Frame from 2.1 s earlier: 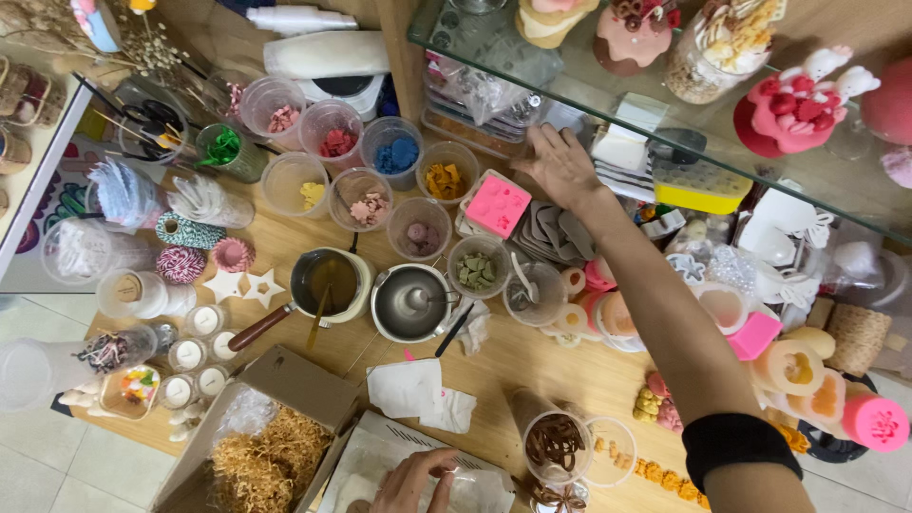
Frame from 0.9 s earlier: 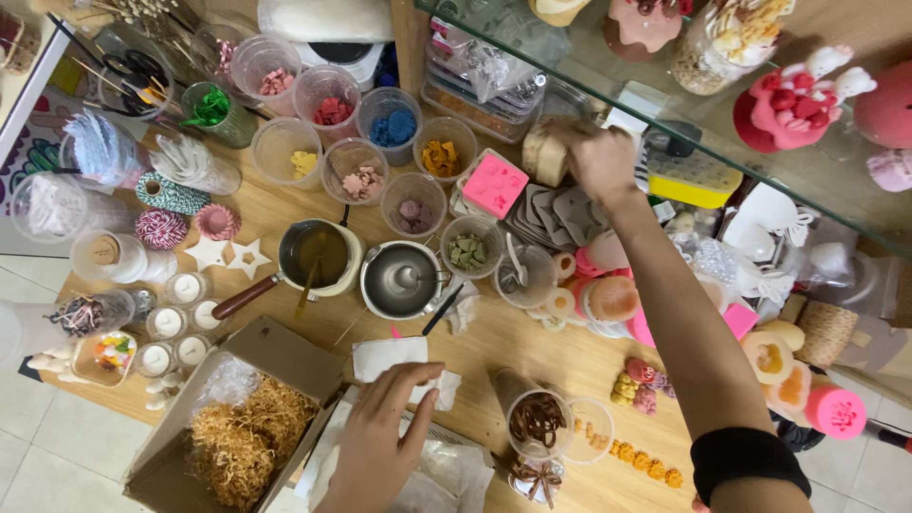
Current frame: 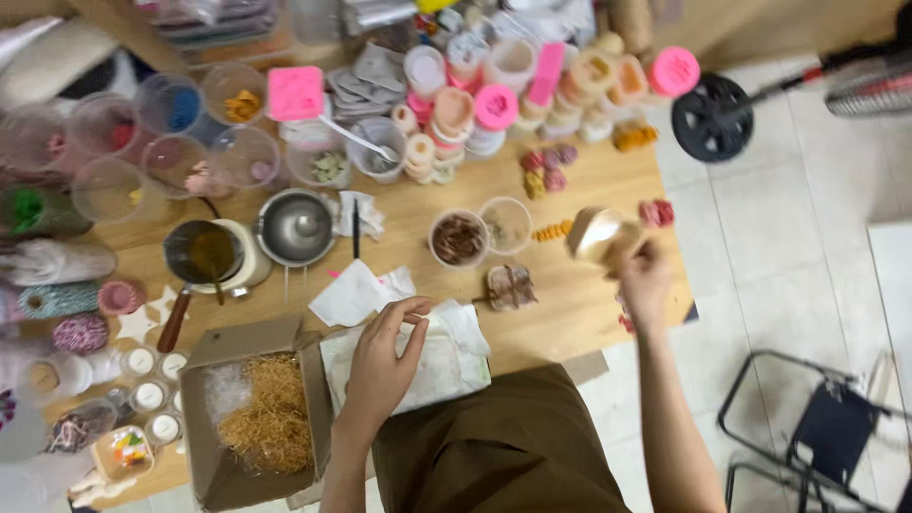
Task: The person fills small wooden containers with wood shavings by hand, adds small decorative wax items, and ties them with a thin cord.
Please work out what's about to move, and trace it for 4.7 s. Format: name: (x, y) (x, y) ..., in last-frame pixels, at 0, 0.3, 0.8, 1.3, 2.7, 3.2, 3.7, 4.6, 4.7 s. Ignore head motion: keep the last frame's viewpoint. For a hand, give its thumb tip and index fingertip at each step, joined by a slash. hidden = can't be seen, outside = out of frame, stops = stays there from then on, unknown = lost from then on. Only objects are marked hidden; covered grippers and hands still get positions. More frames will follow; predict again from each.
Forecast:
small square wooden container: (604, 235) (585, 290) (563, 242) (563, 242) (563, 242) (563, 242) (563, 242) (588, 233) (585, 227)
small square wooden container: (591, 234) (574, 292) (569, 251) stops
clear square plastic lid: (314, 17) (314, 17) (314, 17) (314, 17) hidden outside (614, 256) (564, 300) (564, 300)
left hand: (425, 325)/(424, 302) (442, 349)/(444, 325) (432, 350)/(431, 329) (405, 295)/(401, 277) (373, 293)/(367, 277) (378, 274)/(374, 257) (466, 324)/(469, 305) (441, 359)/(444, 339) (434, 364)/(435, 342)
right hand: (621, 243)/(622, 249) (575, 301)/(570, 302) (597, 282)/(618, 281) (429, 7)/(410, 19) outside (471, 32)/(463, 32) (619, 281)/(608, 272) (567, 244)/(628, 225) (560, 240)/(612, 223)

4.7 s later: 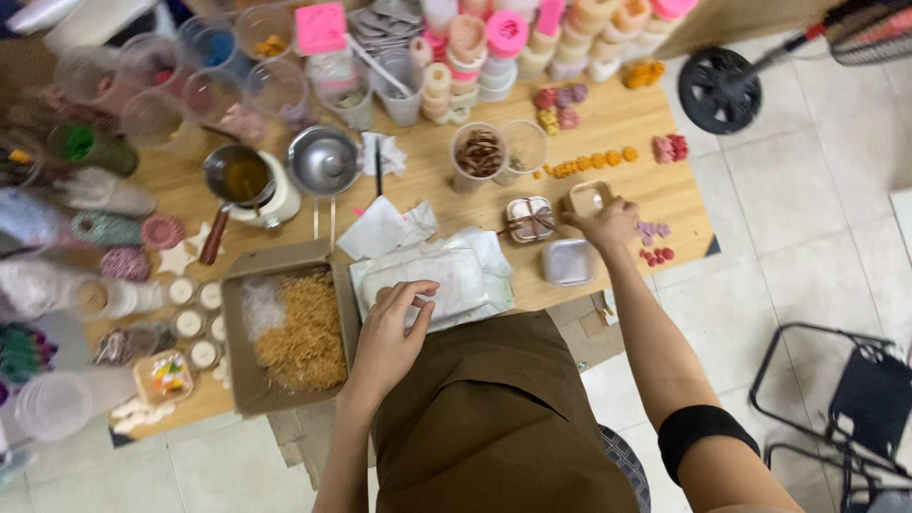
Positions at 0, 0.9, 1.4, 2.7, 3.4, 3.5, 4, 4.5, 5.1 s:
small square wooden container: (590, 200) (547, 195) (425, 281) hidden (442, 281) stops
clump of wood shavings: hidden hidden hidden (266, 321) (282, 302) (278, 344) (362, 320) (381, 312) (404, 302)
left hand: (432, 307)/(434, 287) (321, 310)/(311, 294) (307, 355)/(278, 320) (313, 360)/(265, 331) (250, 327)/(283, 286) (217, 338)/(267, 292) (350, 276)/(334, 226) (315, 279)/(380, 220) (371, 259)/(402, 204)
right hand: (566, 217)/(618, 200) (535, 234)/(573, 170) (434, 324)/(409, 247) (261, 273)/(252, 283) (216, 298)/(174, 313) (255, 301)/(241, 313) (358, 308)/(313, 257) (380, 278)/(337, 245) (399, 309)/(380, 247)

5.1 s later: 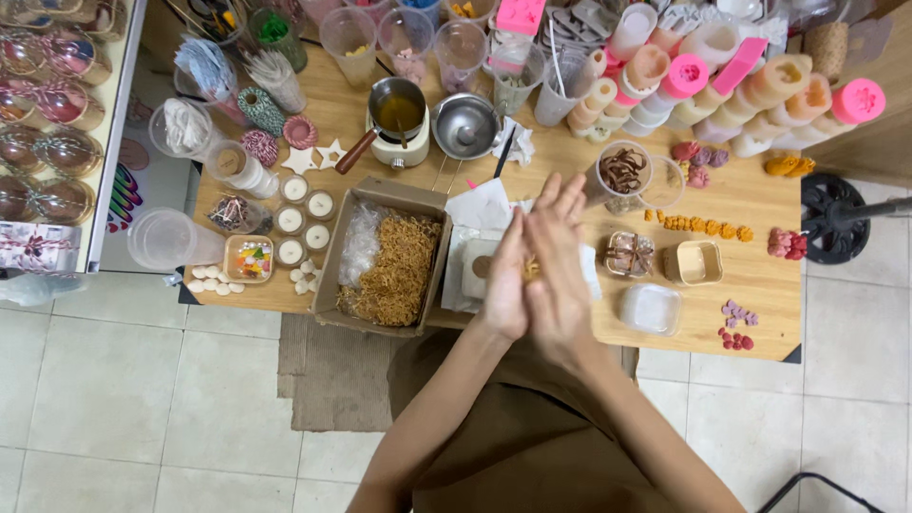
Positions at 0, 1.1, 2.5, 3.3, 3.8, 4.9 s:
clump of wood shavings: (532, 266) hidden (541, 264) (548, 265) (555, 268) (515, 279)
left hand: (515, 217)/(554, 182) (525, 255)/(561, 251) (534, 268)/(519, 243) (523, 247)/(526, 235) (539, 255)/(521, 242) (387, 279)/(372, 255)
right hand: (536, 267)/(541, 205) (532, 264)/(541, 213) (548, 265)/(541, 249) (555, 262)/(556, 242) (551, 265)/(554, 240) (542, 278)/(548, 257)

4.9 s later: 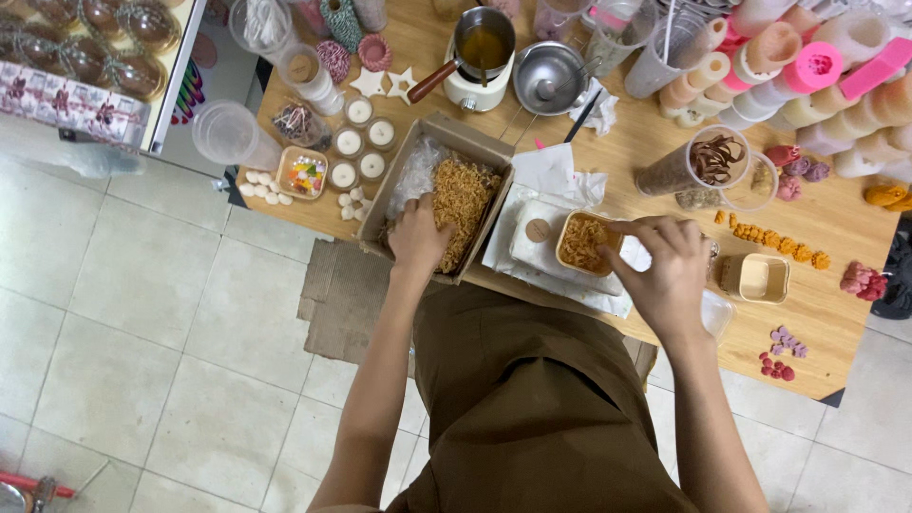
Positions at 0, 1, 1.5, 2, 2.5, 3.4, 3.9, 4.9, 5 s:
clump of wood shavings: hidden (468, 177) (523, 176) (593, 225) (613, 235) (592, 242) (586, 237) (593, 238) (596, 239)
left hand: (437, 224)/(428, 196) (455, 225)/(449, 206) (510, 194)/(505, 164) (573, 212)/(559, 198) (614, 238)/(619, 217) (557, 246)/(568, 218) (580, 288)/(587, 240) (574, 302)/(577, 259) (570, 304)/(575, 260)
right hand: (605, 252)/(618, 231) (476, 178)/(474, 156) (521, 194)/(530, 165) (613, 223)/(615, 208) (641, 239)/(645, 226) (622, 247)/(626, 234) (604, 259)/(605, 239) (593, 270)/(599, 252) (594, 272)/(603, 247)

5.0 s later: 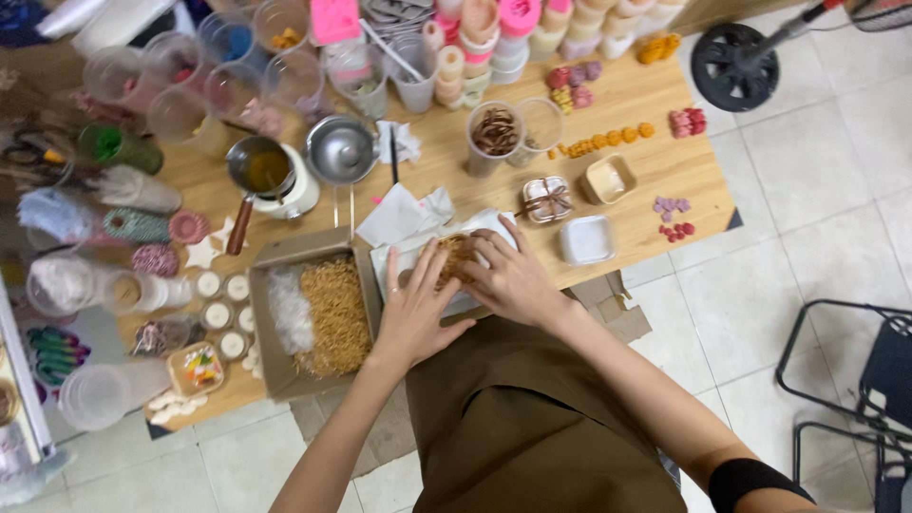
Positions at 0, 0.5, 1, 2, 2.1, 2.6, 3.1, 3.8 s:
small square wooden container: (456, 259) (457, 272) (474, 253) (474, 253) (474, 253) (474, 253) (461, 250) (467, 248)
pink wax bear figure: (680, 124) (680, 124) (680, 124) (701, 139) (706, 135) (502, 238) (457, 251) (458, 250)
left hand: (471, 323)/(450, 286) (507, 315)/(477, 286) (675, 260)/(645, 231) (717, 241)/(688, 209) (704, 245)/(676, 211) (518, 299)/(487, 278) (472, 312)/(455, 278) (469, 306)/(456, 274)
right hand: (467, 289)/(458, 265) (633, 214)/(649, 169) (700, 181)/(714, 122) (692, 154)/(702, 116) (698, 152)/(715, 109) (511, 255)/(509, 198) (469, 268)/(464, 215) (474, 268)/(465, 212)

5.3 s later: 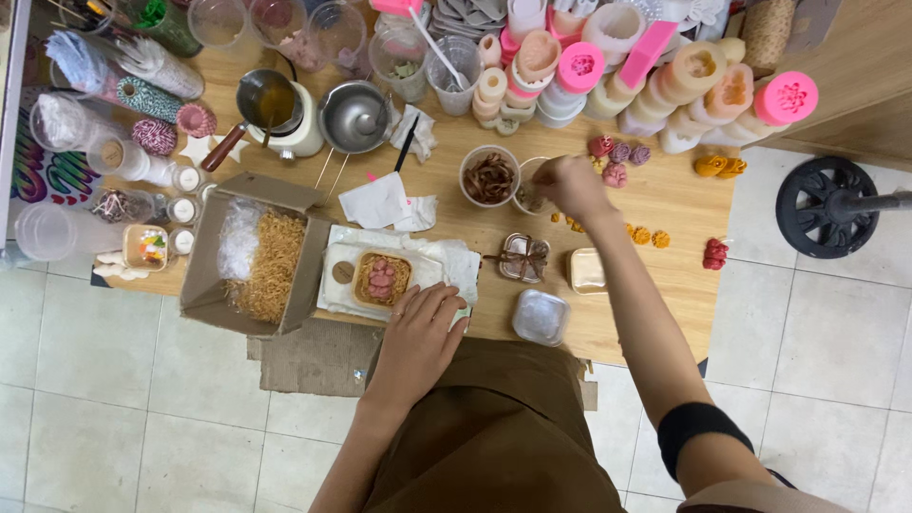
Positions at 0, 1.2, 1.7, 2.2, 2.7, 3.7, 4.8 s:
left hand: (464, 321)/(459, 305) (375, 322)/(374, 298) (388, 332)/(393, 297) (396, 328)/(395, 298) (391, 318)/(385, 289) (383, 307)/(373, 288) (380, 287)/(378, 274)
right hand: (534, 188)/(535, 180) (413, 287)/(419, 277) (406, 283)/(412, 272) (431, 281)/(437, 266) (544, 216)/(549, 208) (560, 204)/(562, 198) (407, 313)/(413, 316)

